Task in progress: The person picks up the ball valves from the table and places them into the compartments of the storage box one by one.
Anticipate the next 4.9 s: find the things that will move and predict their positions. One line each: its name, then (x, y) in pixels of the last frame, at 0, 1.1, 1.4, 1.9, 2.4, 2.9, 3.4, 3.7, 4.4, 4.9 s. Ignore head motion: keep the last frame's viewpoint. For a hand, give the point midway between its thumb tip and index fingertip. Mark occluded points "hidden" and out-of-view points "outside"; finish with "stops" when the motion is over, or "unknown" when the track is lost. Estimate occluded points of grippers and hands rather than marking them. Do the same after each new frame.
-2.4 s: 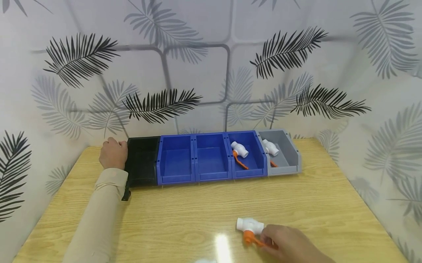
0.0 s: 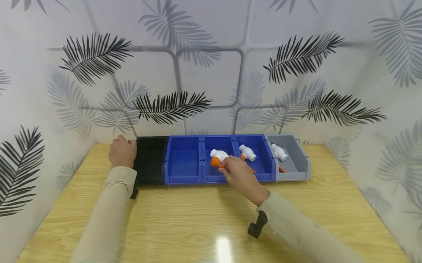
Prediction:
right hand: (222, 167) (217, 164) (217, 163) (216, 163) (216, 166) (216, 165) (235, 147) (270, 143) (297, 142) (296, 141)

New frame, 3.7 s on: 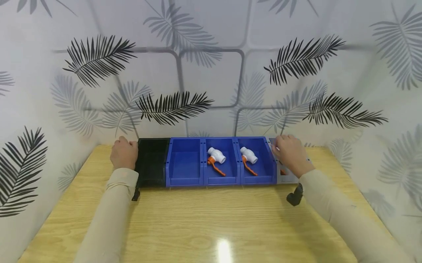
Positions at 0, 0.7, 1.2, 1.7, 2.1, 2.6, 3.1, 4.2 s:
left hand: (136, 143) (136, 143) (136, 144) (136, 144) (136, 144) (145, 140) (206, 186) outside
right hand: (271, 145) (298, 144) stops

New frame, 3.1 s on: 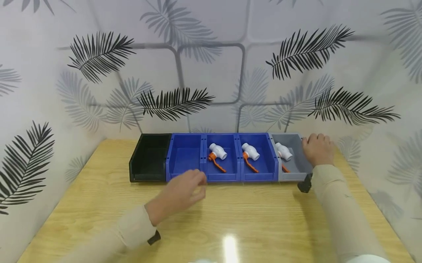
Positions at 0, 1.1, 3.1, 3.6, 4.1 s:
white ball valve with orange handle: (202, 262) hidden (199, 257) (198, 254) (198, 246)
left hand: (205, 183) outside outside outside outside

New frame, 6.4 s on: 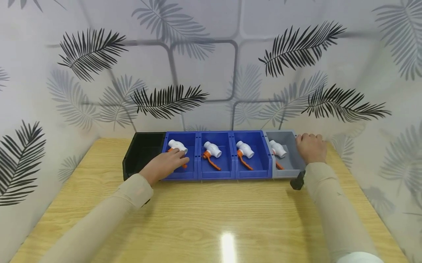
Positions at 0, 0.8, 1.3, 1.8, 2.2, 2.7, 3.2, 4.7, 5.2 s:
left hand: (186, 161) (189, 160) (189, 161) (189, 162) (189, 162) (188, 161) (187, 160) outside outside

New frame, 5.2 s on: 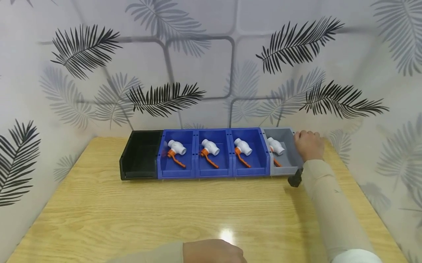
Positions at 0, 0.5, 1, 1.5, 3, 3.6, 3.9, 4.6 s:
white ball valve with orange handle: hidden hidden (225, 261) (216, 261) (196, 257) (186, 204) (175, 185) (161, 178)
left hand: outside outside (226, 257) (206, 248) (184, 250) (177, 211) (169, 196) (152, 181)

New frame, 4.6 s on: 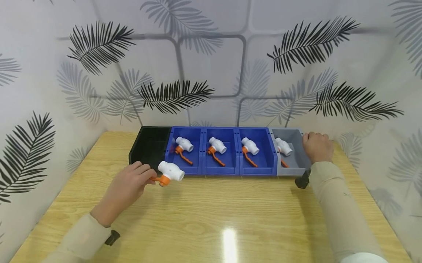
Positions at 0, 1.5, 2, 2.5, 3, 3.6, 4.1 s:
white ball valve with orange handle: (169, 174) (152, 144) (153, 145) stops
left hand: (160, 176) (159, 154) (163, 150) (164, 152) (156, 146) (154, 151) (153, 152)

